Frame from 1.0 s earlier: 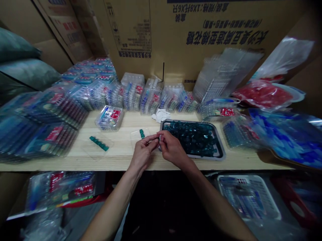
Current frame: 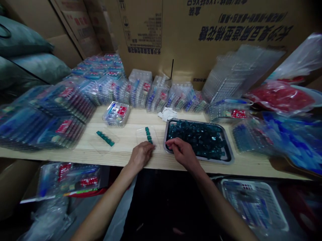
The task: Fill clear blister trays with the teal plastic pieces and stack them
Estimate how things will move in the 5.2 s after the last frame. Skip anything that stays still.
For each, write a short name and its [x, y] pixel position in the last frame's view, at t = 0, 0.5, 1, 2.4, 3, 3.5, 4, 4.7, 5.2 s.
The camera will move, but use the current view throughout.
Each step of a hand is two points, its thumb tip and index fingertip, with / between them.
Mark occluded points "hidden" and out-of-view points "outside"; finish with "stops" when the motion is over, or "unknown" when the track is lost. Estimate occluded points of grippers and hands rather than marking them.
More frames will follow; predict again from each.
teal plastic piece: [151, 143] [151, 150] [144, 166] hidden hidden hidden hidden hidden hidden
clear blister tray with teal pieces: [148, 136] [148, 136] [136, 161] [116, 122] [133, 123] [130, 122] [121, 120] [109, 118] [109, 118]
blister pack with red dice: [117, 112] [117, 112] [117, 112] [138, 130] [138, 128] [135, 127] [125, 124] [111, 120] [111, 120]
stack of blister packs with red dice: [117, 116] [117, 116] [117, 116] [136, 133] [133, 130] stops
small pale green piece: hidden hidden hidden hidden hidden hidden [150, 150] [151, 144] [152, 141]
left hand: [153, 148]/[157, 148] [147, 166]/[147, 156] [133, 175]/[138, 171] [124, 126]/[120, 117] [125, 132]/[125, 129] [122, 126]/[116, 121] unknown
right hand: [172, 145]/[165, 145] [163, 146]/[156, 144] [157, 159]/[146, 149] [133, 127]/[129, 124] [148, 128]/[148, 125] [147, 120]/[146, 117] [153, 123]/[150, 122] [152, 154]/[145, 152] [153, 141]/[147, 140]

